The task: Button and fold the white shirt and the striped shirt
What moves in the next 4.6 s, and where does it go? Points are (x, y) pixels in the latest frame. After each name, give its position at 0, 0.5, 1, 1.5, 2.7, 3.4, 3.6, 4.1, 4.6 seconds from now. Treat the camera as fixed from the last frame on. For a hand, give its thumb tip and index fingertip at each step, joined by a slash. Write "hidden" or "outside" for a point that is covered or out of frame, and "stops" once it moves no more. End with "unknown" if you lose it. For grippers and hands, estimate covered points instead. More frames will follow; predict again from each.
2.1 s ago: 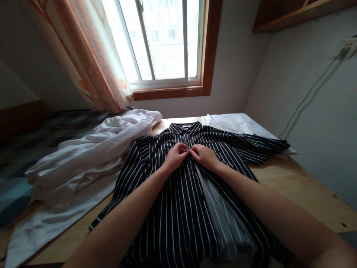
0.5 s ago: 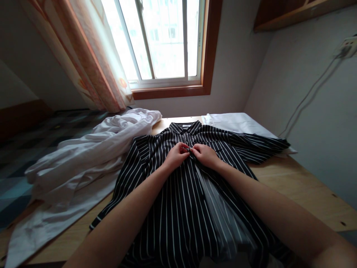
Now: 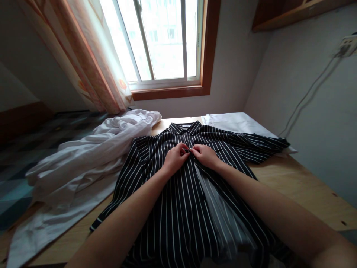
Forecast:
black shirt with white stripes: (190, 186) (189, 186) (189, 187) (190, 188) (187, 174) stops
right hand: (191, 150)/(192, 154) (198, 146)/(195, 147) (198, 153)/(199, 144) (198, 154)/(199, 144) (194, 140)/(192, 135) (192, 135)/(188, 135) (193, 140)/(189, 140) (194, 146)/(194, 147) (196, 150)/(193, 148)

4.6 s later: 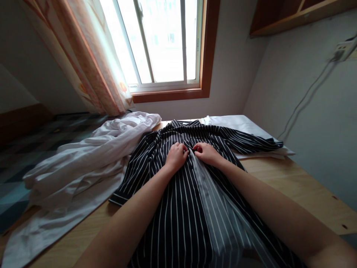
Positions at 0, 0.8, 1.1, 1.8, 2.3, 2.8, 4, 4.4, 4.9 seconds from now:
right hand: (195, 153)/(192, 151) (190, 149)/(188, 150) (190, 149)/(188, 150) (189, 150)/(188, 148) (190, 150)/(188, 149) (190, 151)/(186, 150) (188, 152)/(189, 153) (189, 148)/(189, 153) (189, 148)/(191, 153)

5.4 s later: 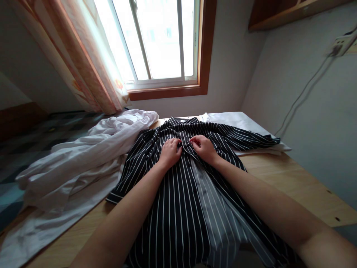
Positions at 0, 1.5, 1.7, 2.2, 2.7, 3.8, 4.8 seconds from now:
black shirt with white stripes: (186, 173) (185, 163) (186, 162) (187, 166) stops
left hand: (181, 147)/(182, 143) (181, 139)/(180, 134) (177, 136)/(180, 132) (182, 148)/(183, 150) (184, 151)/(183, 152) (187, 146)/(184, 148) (188, 151)/(187, 150)
right hand: (193, 143)/(189, 143) (188, 139)/(189, 133) (189, 137)/(188, 133) (192, 151)/(191, 147) (197, 150)/(193, 149) (190, 147)/(189, 149) (189, 147)/(189, 149)

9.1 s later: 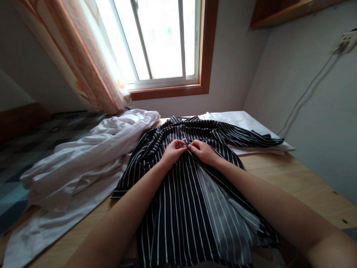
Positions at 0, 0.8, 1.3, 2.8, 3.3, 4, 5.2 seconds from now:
black shirt with white stripes: (188, 166) (187, 167) (188, 167) (187, 169) (187, 159) (186, 156) (186, 161)
left hand: (189, 149)/(185, 145) (190, 150)/(187, 147) (189, 151)/(187, 147) (189, 168)/(186, 162) (188, 157)/(183, 153) (182, 158)/(183, 150) (186, 158)/(184, 160)
right hand: (189, 146)/(192, 150) (190, 149)/(191, 153) (190, 147)/(192, 152) (209, 160)/(198, 161) (199, 156)/(194, 150) (196, 154)/(193, 147) (191, 155)/(188, 154)

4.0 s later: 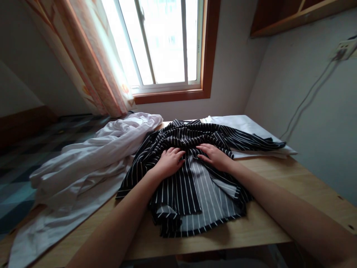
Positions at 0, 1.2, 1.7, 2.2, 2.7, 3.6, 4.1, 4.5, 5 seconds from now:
left hand: (185, 160)/(185, 152) (189, 160)/(187, 162) (191, 157)/(189, 161) (191, 156)/(190, 161) (193, 157)/(193, 160) (193, 158)/(193, 160) (192, 155)/(193, 161) stops
right hand: (198, 156)/(195, 149) (194, 157)/(190, 157) (194, 156)/(191, 156) (196, 155)/(191, 155) (196, 154)/(192, 154) (196, 157)/(193, 157) (194, 159)/(193, 158) stops

